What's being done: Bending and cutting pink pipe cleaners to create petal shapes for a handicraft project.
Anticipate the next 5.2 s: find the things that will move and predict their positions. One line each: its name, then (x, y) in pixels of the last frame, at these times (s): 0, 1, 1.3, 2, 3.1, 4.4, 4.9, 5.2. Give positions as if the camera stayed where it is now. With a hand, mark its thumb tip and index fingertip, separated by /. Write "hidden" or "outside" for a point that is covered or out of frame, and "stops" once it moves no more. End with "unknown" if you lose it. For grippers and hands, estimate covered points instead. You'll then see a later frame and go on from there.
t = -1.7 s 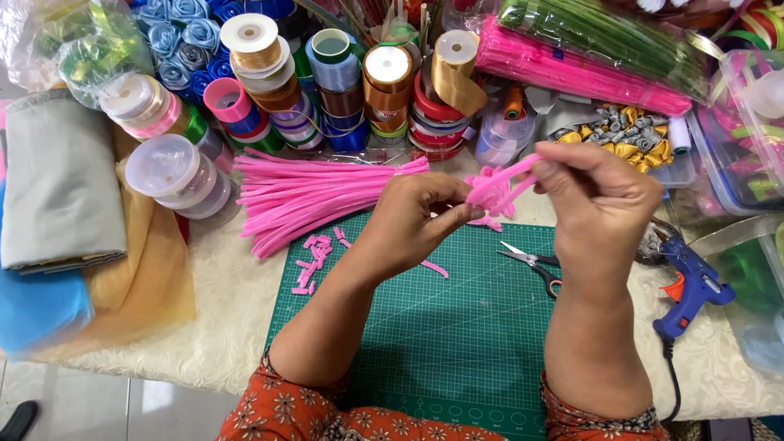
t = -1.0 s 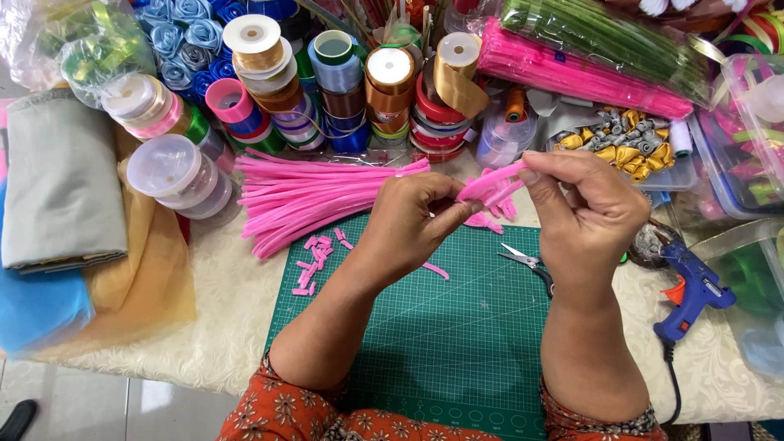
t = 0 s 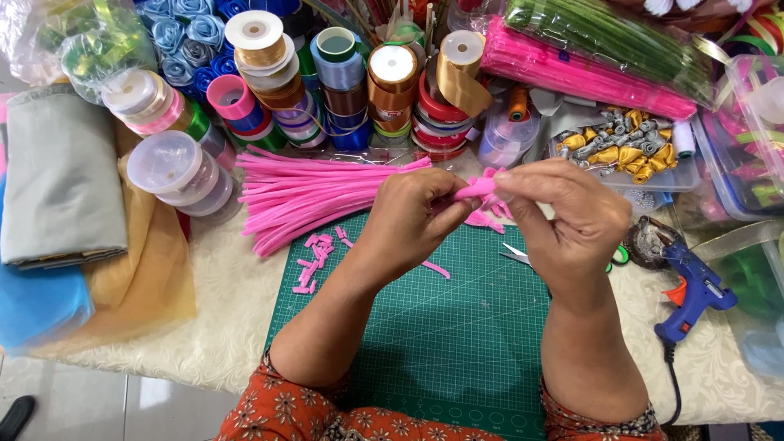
pink pipe cleaner petal: (478, 189) (483, 187) (484, 186) (492, 184) (493, 173) (454, 140) (484, 162) (457, 136)
single pink pipe cleaner piece: (428, 265) (428, 265) (428, 265) (428, 265) (428, 265) (509, 243) (503, 202) (464, 180)
left hand: (476, 201)/(466, 209) (485, 204)/(481, 209) (487, 205)/(481, 208) (490, 198)/(497, 195) (478, 192)/(483, 217) (452, 163)/(458, 194) (468, 180)/(481, 207) (447, 158)/(462, 187)
right hand: (496, 185)/(498, 183) (502, 173)/(495, 159) (503, 173)/(495, 161) (497, 169)/(493, 176) (516, 155)/(514, 154) (493, 216)/(486, 201) (499, 177)/(501, 165) (474, 205)/(488, 191)

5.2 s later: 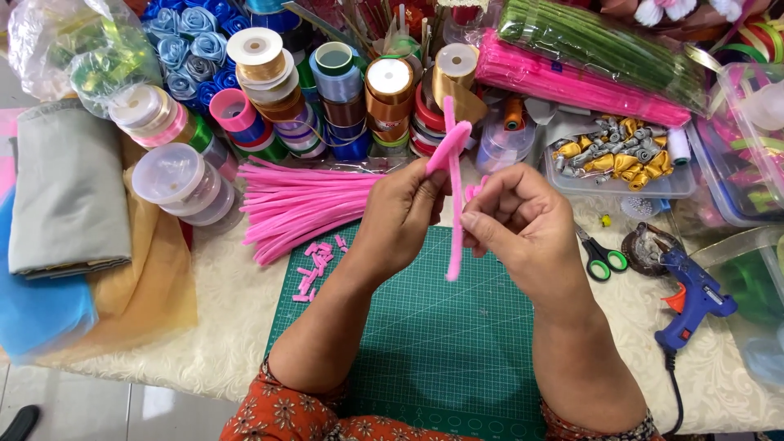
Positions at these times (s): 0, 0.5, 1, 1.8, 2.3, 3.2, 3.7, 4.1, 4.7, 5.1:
pink pipe cleaner petal: (447, 148) (463, 159) (472, 166) (491, 192) (495, 198) (491, 203) (470, 249) (446, 312) (445, 358) (433, 381)
single pink pipe cleaner piece: (456, 190) (471, 185) (480, 160) (506, 197) (520, 200) (563, 156) (509, 196) (491, 236) (484, 302) (482, 349)
left hand: (438, 169)/(453, 197) (455, 176)/(466, 206) (461, 185)/(470, 215) (478, 211)/(478, 234) (482, 216)/(478, 240) (474, 223)/(469, 244) (478, 257)/(493, 223) (458, 291)/(472, 302) (458, 322)/(472, 333) (463, 342)/(468, 358)
right hand: (465, 214)/(479, 201) (482, 196)/(500, 195) (473, 198)/(476, 179) (487, 204)/(520, 179) (500, 205)/(536, 173) (524, 186)/(548, 174) (470, 231)/(499, 228) (458, 280)/(476, 236) (467, 311)/(474, 312) (470, 362)/(464, 347)

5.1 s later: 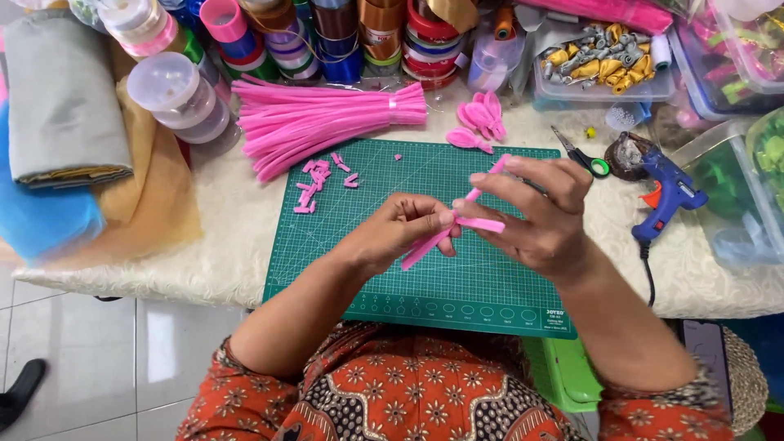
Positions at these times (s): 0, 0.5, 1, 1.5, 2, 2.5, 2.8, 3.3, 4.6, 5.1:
pink pipe cleaner petal: (428, 245) (428, 241) (434, 246) (434, 262) (453, 202) (427, 257) (438, 235) (434, 131) (441, 79) (440, 64)
single pink pipe cleaner piece: (472, 211) (483, 224) (496, 234) (490, 246) (472, 173) (460, 224) (462, 190) (451, 78) hidden hidden
left hand: (455, 214)/(459, 230) (455, 231)/(462, 229) (463, 231)/(464, 241) (465, 246)/(466, 253) (451, 196)/(450, 203) (446, 236)/(454, 245) (450, 216)/(449, 219) (439, 126)/(436, 72) (449, 64)/(448, 54) (442, 39)/(444, 36)
right hand: (461, 217)/(455, 206) (459, 221)/(459, 218) (473, 223)/(474, 225) (476, 240)/(476, 232) (463, 195)/(464, 209) (450, 230)/(448, 229) (453, 208)/(463, 213) (453, 96)/(451, 104) (456, 44)/(456, 55) (453, 20)/(453, 18)

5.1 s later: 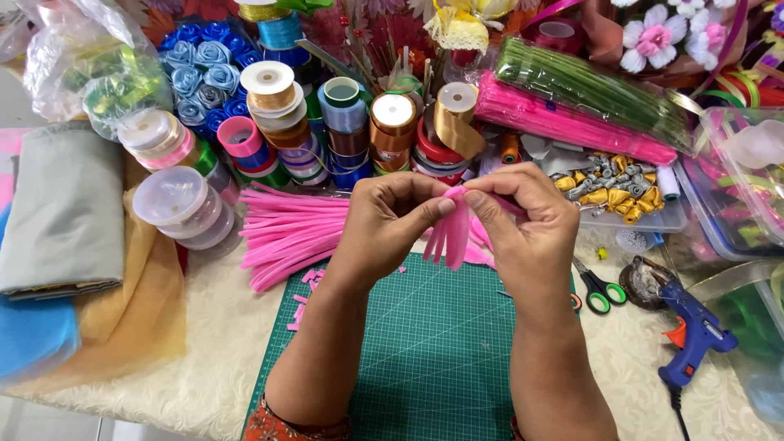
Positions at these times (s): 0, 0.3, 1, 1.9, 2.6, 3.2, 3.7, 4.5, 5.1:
pink pipe cleaner petal: (451, 225) (443, 211) (448, 195) (433, 196) (418, 185) (447, 180) (465, 178) (458, 174) (456, 177)
left hand: (453, 203)/(455, 195) (449, 186)/(445, 181) (448, 179)/(448, 172) (432, 172)/(438, 174) (403, 159)/(407, 151) (428, 163)/(424, 167) (454, 182)/(445, 176) (449, 179)/(433, 170) (459, 195)/(447, 170)
right hand: (465, 188)/(465, 186) (464, 189)/(466, 183) (448, 195)/(463, 178) (448, 188)/(463, 168) (422, 195)/(432, 182) (463, 184)/(477, 177) (479, 181)/(494, 177) (465, 186)/(479, 183) (464, 191)/(482, 190)

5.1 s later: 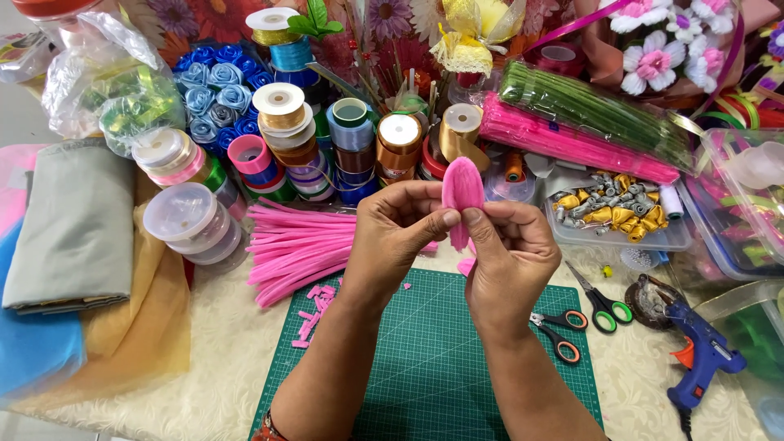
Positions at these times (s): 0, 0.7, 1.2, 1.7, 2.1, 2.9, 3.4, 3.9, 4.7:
pink pipe cleaner petal: (462, 196) (455, 186) (449, 184) (432, 182) (429, 182) (431, 187) (432, 188) (432, 212) (440, 273)
left hand: (465, 214)/(453, 189) (465, 200)/(455, 188) (460, 200)/(451, 190) (447, 192)/(439, 193) (453, 200)/(440, 197) (460, 195)/(449, 191) (457, 202)/(442, 183) (436, 199)/(426, 145) (446, 274)/(453, 284)
right hand: (470, 209)/(487, 208) (471, 206)/(486, 194) (466, 205)/(471, 199) (437, 212)/(454, 197) (447, 207)/(454, 198) (459, 201)/(466, 195) (453, 202)/(461, 197) (458, 218)/(458, 203) (449, 265)/(444, 257)

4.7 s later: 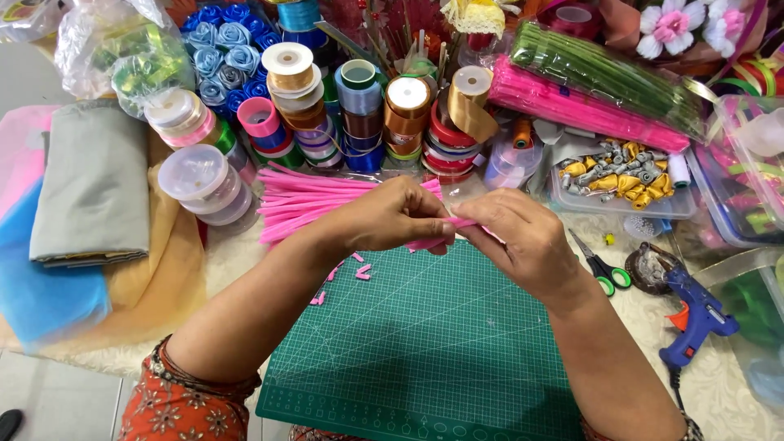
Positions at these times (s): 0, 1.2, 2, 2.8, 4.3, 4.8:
pink pipe cleaner petal: (446, 228) (463, 225) (459, 206) (477, 282) (450, 262) (472, 187)
left hand: (452, 230)/(458, 240) (455, 228)/(457, 245) (453, 209)/(461, 220) (468, 276)/(472, 294) (454, 255)/(448, 280) (478, 209)/(475, 184)
right hand: (455, 219)/(450, 210) (464, 221)/(466, 207) (485, 203)/(488, 219) (471, 265)/(477, 275) (456, 251)/(447, 234) (478, 175)/(477, 183)

